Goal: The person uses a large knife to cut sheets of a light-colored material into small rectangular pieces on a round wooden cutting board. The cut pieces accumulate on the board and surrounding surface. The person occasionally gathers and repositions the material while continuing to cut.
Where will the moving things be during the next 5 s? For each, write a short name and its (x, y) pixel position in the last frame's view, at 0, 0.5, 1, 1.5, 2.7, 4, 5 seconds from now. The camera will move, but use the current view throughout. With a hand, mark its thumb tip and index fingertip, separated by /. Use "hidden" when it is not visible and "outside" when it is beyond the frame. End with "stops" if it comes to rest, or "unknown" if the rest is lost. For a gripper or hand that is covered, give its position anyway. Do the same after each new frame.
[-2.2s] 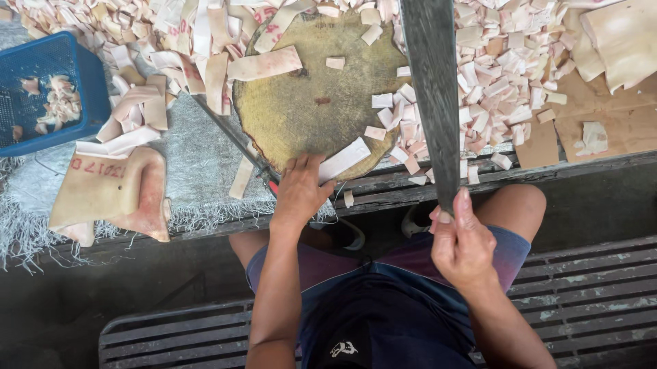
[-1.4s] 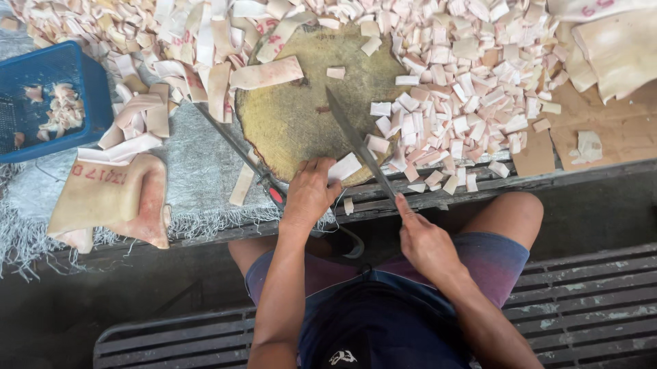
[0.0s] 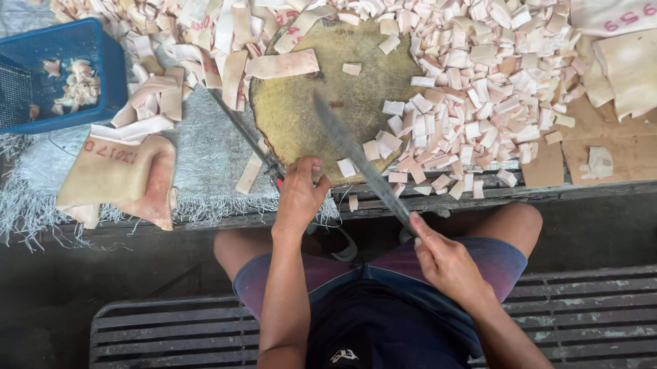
large knife: (372, 179) (458, 121) (377, 143) (381, 139) (374, 125) (546, 106) (546, 98)
honing steel with red and black handle: (244, 135) (244, 135) (244, 135) (245, 141) (355, 142) (439, 160) (440, 149)
left hand: (324, 178)/(318, 165) (347, 168)/(343, 155) (359, 172)/(356, 163) (293, 170)/(279, 173) (321, 217)/(318, 212) (362, 219)/(360, 212) (366, 212)/(363, 206)
right hand: (418, 246)/(415, 213) (459, 170)/(473, 140) (401, 175)/(408, 159) (390, 210)/(385, 206) (378, 241)/(381, 231) (468, 162)/(470, 160) (463, 163)/(466, 163)

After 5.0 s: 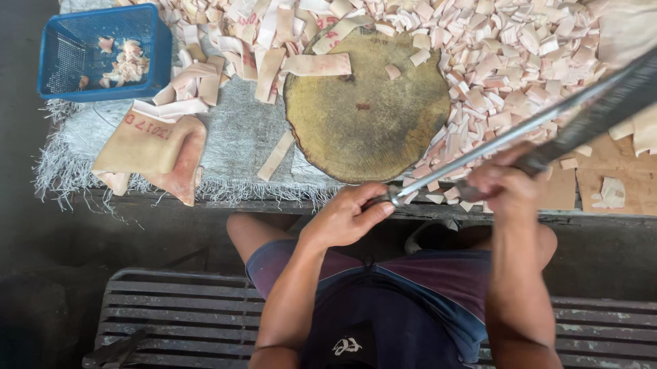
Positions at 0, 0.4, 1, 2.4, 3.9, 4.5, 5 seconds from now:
large knife: (585, 123) (338, 176) (595, 140) (318, 185) (419, 86) stops
honing steel with red and black handle: (477, 154) (418, 149) (474, 181) (428, 151) (368, 74) stops
bunch of pale rind strips: hidden hidden hidden hidden outside outside (255, 18)
left hand: (390, 208)/(387, 204) (362, 206)/(358, 214) (403, 218)/(403, 209) (356, 218)/(354, 224) (301, 82)/(277, 73) outside (249, 20)/(239, 27)
right hand: (491, 177)/(494, 178) (405, 240)/(412, 229) (475, 204)/(480, 198) (410, 222)/(419, 217) (367, 112)/(384, 89) outside (263, 25)/(275, 12)

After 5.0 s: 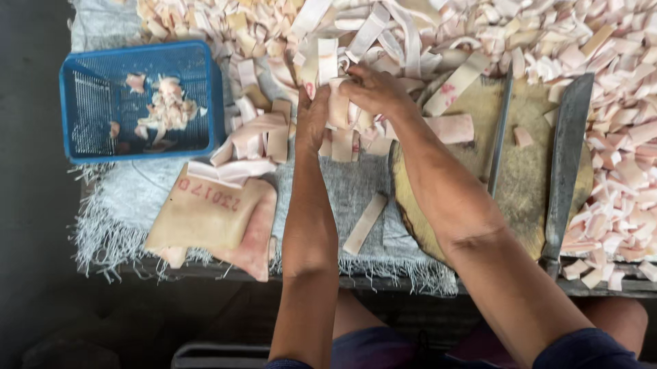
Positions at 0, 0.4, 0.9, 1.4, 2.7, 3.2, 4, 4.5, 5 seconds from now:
large knife: (563, 184) (563, 184) (563, 184) (563, 184) (563, 184) (563, 184) (613, 231) (576, 239) (595, 251)
wide pink rind strip: (443, 129) (443, 129) (443, 129) (443, 129) (443, 129) (443, 129) (443, 129) (422, 181) (418, 238)
rind strip with red stamp: (455, 85) (455, 85) (455, 85) (455, 85) (455, 85) (455, 85) (455, 85) (472, 117) (465, 217)
bunch of pale rind strips: (334, 82) (307, 176) (389, 293) stops
bunch of curled rind strips: hidden (299, 102) (296, 108) (310, 120) (343, 154) stops
long white rind strip: hidden hidden hidden hidden hidden (332, 225) (530, 306) stops
left hand: (326, 85)/(305, 83) (297, 181)/(296, 171) (263, 105)/(221, 99) (300, 123)/(291, 112) (277, 147)/(259, 142) (331, 237)/(317, 220) (497, 185)/(497, 125) (462, 149)/(453, 132) (434, 231)/(394, 203)
right hand: (343, 90)/(352, 69) (311, 201)/(315, 181) (320, 118)/(339, 91) (316, 132)/(321, 119) (253, 120)/(253, 116) (451, 237)/(448, 214) (590, 299)/(593, 281) (565, 313)/(565, 292) (608, 299)/(587, 298)

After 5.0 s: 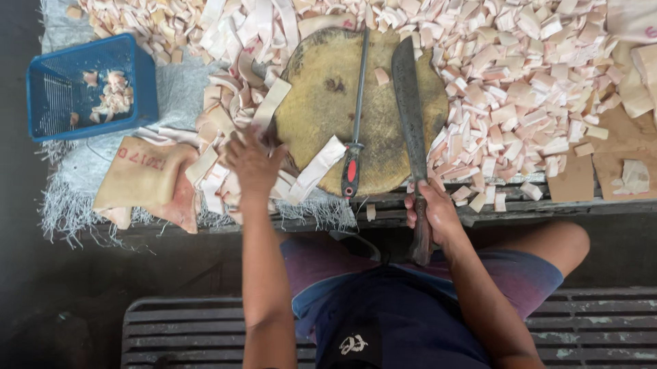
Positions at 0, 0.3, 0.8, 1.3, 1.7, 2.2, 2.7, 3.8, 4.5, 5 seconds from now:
large knife: (415, 149) (412, 155) (418, 156) (421, 160) (431, 157) (416, 163) (498, 146) (472, 143) (436, 142) (474, 139)
honing steel with red and black handle: (357, 115) (356, 111) (339, 101) (258, 115) stops
wide pink rind strip: (253, 138) (245, 169) stops
long white rind strip: (317, 169) (317, 169) (317, 169) (317, 169) (329, 165) (380, 168) stops
left hand: (287, 145)/(248, 123) (367, 170)/(342, 149) (336, 135)/(326, 124) (292, 150)/(276, 147) (338, 172)/(324, 155) (375, 184)/(368, 155) (371, 183)/(369, 160) (370, 192)/(361, 161) (363, 186)/(359, 167) (368, 183)/(363, 163)
right hand: (420, 182)/(412, 186) (411, 190)/(408, 184) (415, 197)/(412, 205) (419, 203)/(417, 211) (426, 206)/(425, 215) (431, 226)/(440, 196) (469, 225)/(501, 213) (466, 232)/(491, 206) (439, 226)/(454, 207) (456, 227)/(486, 210)

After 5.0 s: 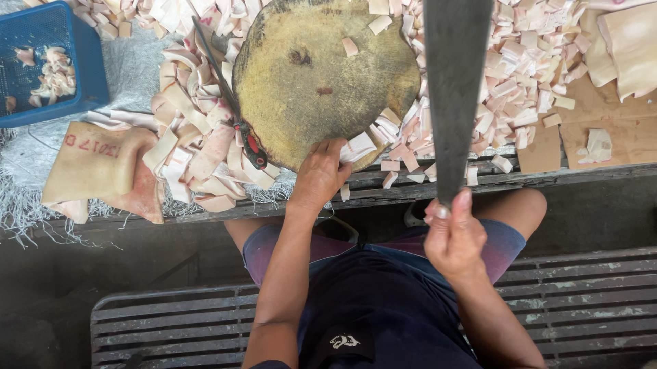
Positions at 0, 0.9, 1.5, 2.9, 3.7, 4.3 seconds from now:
large knife: (453, 113) (377, 148) (409, 128) (383, 144) (396, 153) (409, 148)
handful of folded rind strips: hidden hidden hidden (184, 121) (298, 102) (298, 100)
left hand: (347, 165)/(341, 144) (355, 170)/(347, 150) (311, 158)/(306, 151) (196, 122)/(178, 109) (270, 122)/(260, 97) (271, 91)/(262, 63)
right hand: (437, 205)/(466, 185) (408, 212)/(407, 178) (429, 192)/(432, 160) (393, 192)/(398, 160) (403, 195)/(411, 164) (414, 199)/(425, 167)

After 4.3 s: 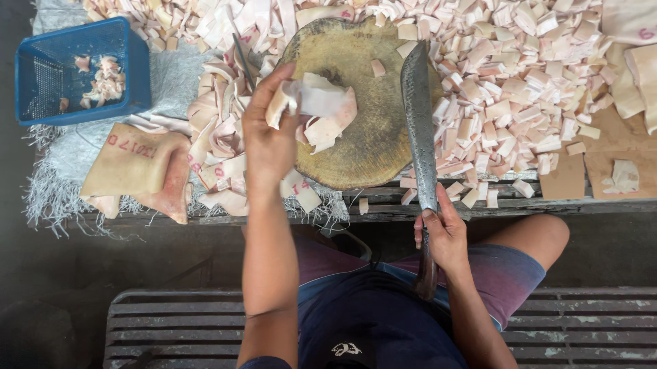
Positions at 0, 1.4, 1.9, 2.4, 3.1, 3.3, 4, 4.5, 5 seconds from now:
large knife: (424, 164) (432, 163) (460, 121) (504, 125) (433, 138) (423, 152) (456, 136) (442, 136) (431, 152)
long white rind strip: hidden (381, 166) (384, 151) (396, 152) (383, 158) (376, 157) (385, 154) stops
left hand: (297, 101)/(291, 76) (385, 178)/(380, 153) (389, 165)/(384, 144) (403, 165)/(397, 143) (379, 175)/(369, 146) (360, 175)/(353, 153) (373, 170)/(372, 154) (383, 167)/(381, 151) (372, 169)/(376, 158)
right hand: (426, 213)/(439, 183) (439, 217)/(449, 187) (454, 209)/(476, 186) (486, 216)/(514, 193) (444, 221)/(456, 192) (441, 220)/(447, 183) (461, 223)/(477, 195) (456, 224)/(469, 190) (450, 226)/(457, 191)

